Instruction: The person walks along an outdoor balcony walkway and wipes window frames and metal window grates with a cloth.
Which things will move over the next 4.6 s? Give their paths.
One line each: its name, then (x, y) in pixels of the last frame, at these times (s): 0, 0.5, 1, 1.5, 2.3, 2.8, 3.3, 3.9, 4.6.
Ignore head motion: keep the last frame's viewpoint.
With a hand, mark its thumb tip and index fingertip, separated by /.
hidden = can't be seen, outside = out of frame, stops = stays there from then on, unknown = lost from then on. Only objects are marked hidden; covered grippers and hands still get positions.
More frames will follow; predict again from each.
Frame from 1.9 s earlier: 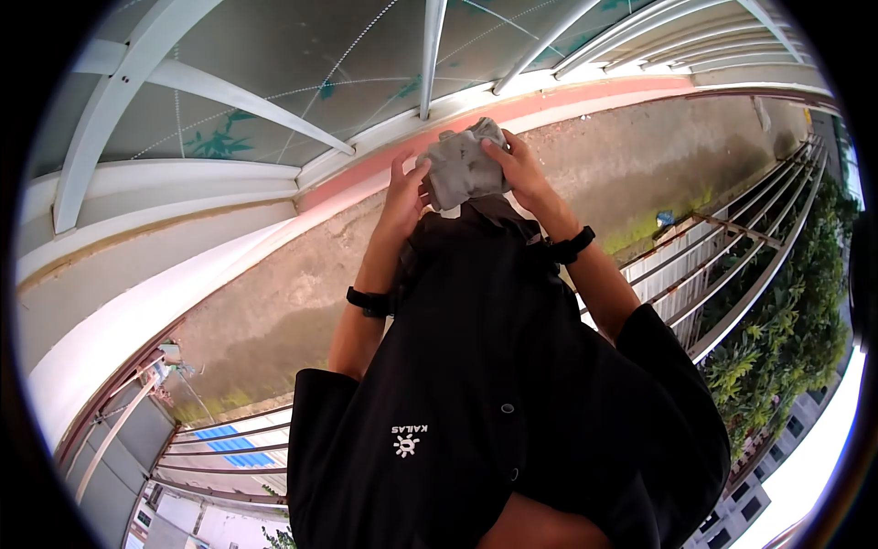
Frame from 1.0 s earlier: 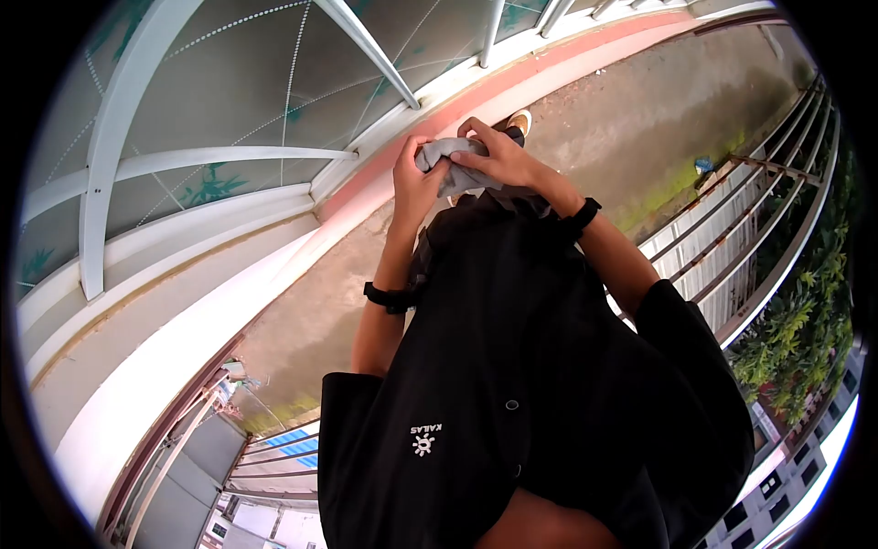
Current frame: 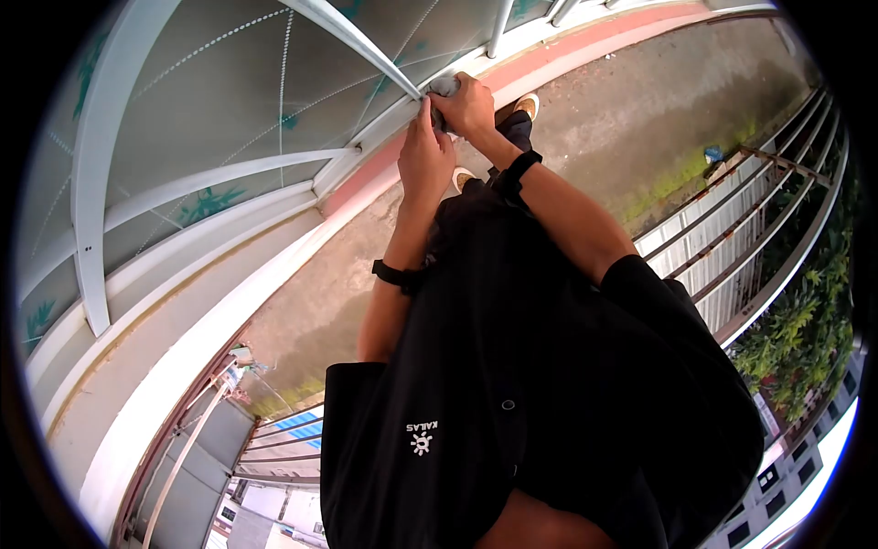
gray cleaning cloth: (442, 99) (446, 95) (446, 94) (446, 95) (462, 92) (483, 84) (507, 87) (494, 125) (472, 112)
left hand: (449, 128)/(428, 95) (463, 132)/(429, 96) (464, 127)/(432, 90) (465, 127)/(430, 93) (471, 124)/(441, 84) (487, 113)/(465, 66) (500, 110)/(490, 63) (491, 112)/(483, 103) (461, 113)/(457, 112)
right hand: (434, 96)/(457, 87) (439, 94)/(455, 83) (445, 93)/(453, 83) (444, 94)/(447, 83) (460, 88)/(464, 75) (484, 79)/(485, 62) (510, 79)/(511, 66) (505, 101)/(493, 96) (464, 98)/(471, 88)

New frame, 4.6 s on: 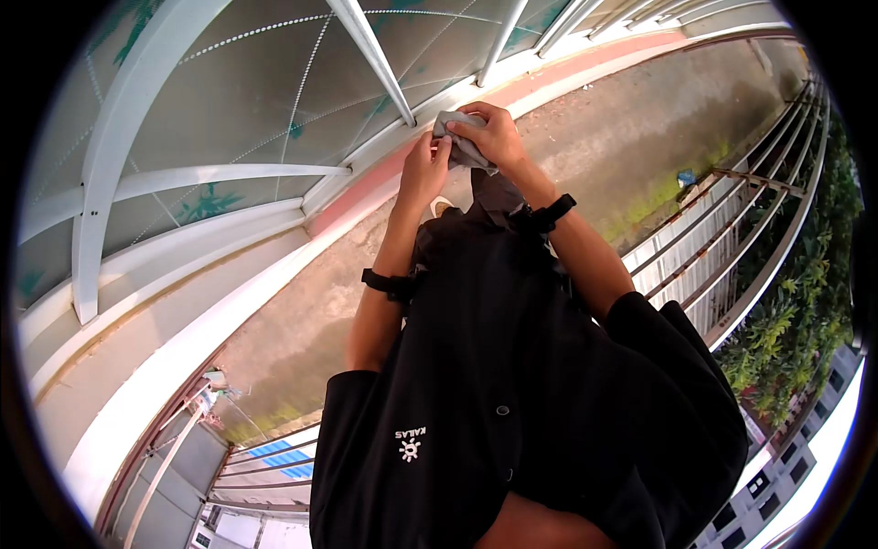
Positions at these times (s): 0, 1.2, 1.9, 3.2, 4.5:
gray cleaning cloth: (462, 137) (422, 122) (448, 109) (474, 113) (391, 203)
left hand: (453, 138)/(448, 137) (408, 151)/(416, 146) (421, 149)/(430, 145) (405, 197)/(409, 189) (383, 217)/(381, 203)
right hand: (457, 123)/(462, 114) (431, 126)/(428, 119) (453, 111)/(450, 107) (479, 102)/(483, 92) (372, 201)/(378, 193)

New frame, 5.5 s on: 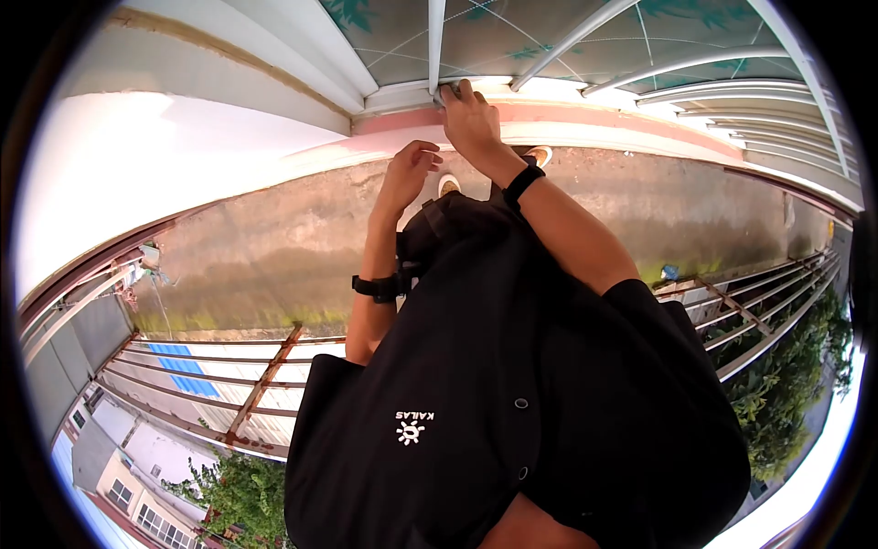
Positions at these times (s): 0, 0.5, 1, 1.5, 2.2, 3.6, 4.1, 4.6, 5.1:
gray cleaning cloth: (444, 96) (500, 93) (421, 105) (413, 112) (529, 126) (491, 219) (437, 272) (297, 364) (206, 346)
left hand: (434, 155)/(444, 149) (430, 152)/(441, 148) (414, 156)/(424, 150) (412, 160)/(423, 154) (421, 169)/(429, 166) (488, 233)/(466, 198) (410, 274)/(414, 274) (285, 377)/(292, 360) (205, 361)/(204, 351)
right hand: (453, 106)/(455, 97) (505, 103)/(508, 98) (432, 115)/(426, 102) (427, 121)/(419, 108) (530, 123)/(534, 109) (490, 217)/(480, 197) (426, 255)/(425, 250) (275, 353)/(278, 342) (193, 330)/(202, 327)

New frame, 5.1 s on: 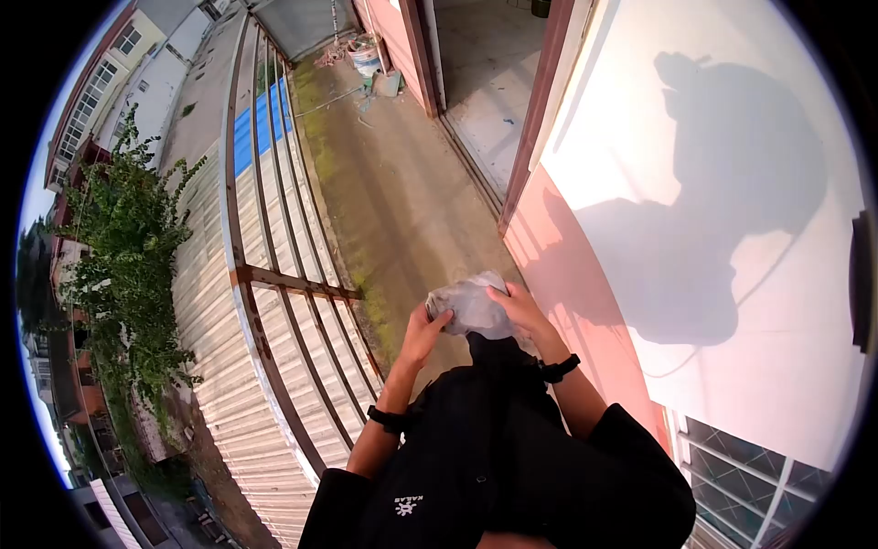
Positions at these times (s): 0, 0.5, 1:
gray cleaning cloth: (471, 306) (423, 145) (376, 86)
left hand: (456, 311)/(457, 299) (435, 162)/(420, 144) (365, 83)/(364, 83)
right hand: (493, 287)/(487, 292) (427, 147)/(428, 142) (391, 68)/(390, 70)

